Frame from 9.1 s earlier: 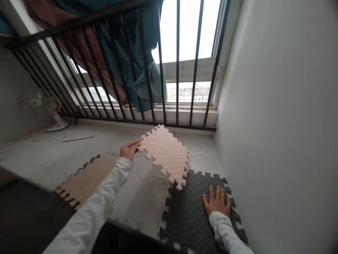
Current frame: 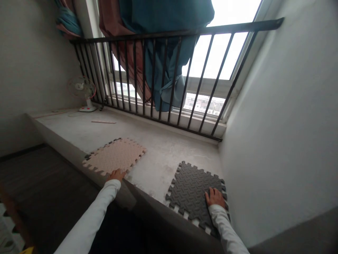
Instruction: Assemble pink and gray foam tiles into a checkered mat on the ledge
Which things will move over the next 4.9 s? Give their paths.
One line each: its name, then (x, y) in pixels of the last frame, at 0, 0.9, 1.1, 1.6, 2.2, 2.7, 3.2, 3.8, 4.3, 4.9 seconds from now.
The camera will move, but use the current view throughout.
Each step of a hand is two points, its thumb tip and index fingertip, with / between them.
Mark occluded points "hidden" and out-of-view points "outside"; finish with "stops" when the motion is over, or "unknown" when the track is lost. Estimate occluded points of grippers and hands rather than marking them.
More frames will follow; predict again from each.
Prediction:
pink foam tile: (116, 157) (163, 171) (160, 170) (157, 170) stops
left hand: (120, 177)/(125, 173) (177, 199)/(179, 192) (173, 194)/(175, 187) (166, 193)/(168, 187) (167, 194)/(170, 188) (169, 196)/(171, 186) (167, 194)/(171, 186) (168, 191)/(171, 182) (172, 188)/(172, 182) (177, 170)/(178, 171)

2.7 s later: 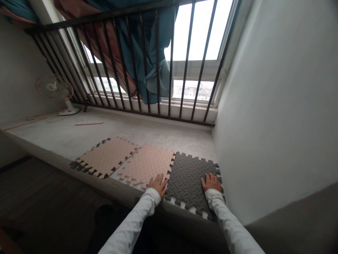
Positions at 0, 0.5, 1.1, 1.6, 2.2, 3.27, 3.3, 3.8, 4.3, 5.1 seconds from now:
pink foam tile: (107, 155) (107, 155) (107, 155) (107, 155) (107, 155) (107, 155) (107, 155) (109, 155) (108, 155) (192, 150)
left hand: (165, 190)/(167, 180) (163, 188)/(167, 179) (164, 184)/(167, 175) (167, 182)/(168, 175) (172, 162)/(173, 163) (172, 159)/(174, 154) (169, 158)/(171, 154) (111, 172)/(108, 172) (105, 176)/(104, 177) (168, 179)/(160, 168)

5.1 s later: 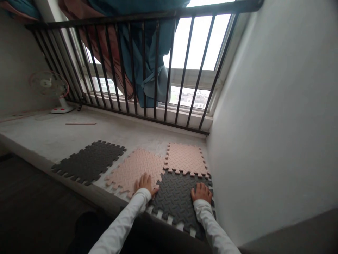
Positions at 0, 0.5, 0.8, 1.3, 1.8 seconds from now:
right hand: (195, 189)/(197, 184) (181, 175)/(187, 169) (182, 164)/(190, 162) (182, 168)/(191, 165) (197, 167)/(201, 166)

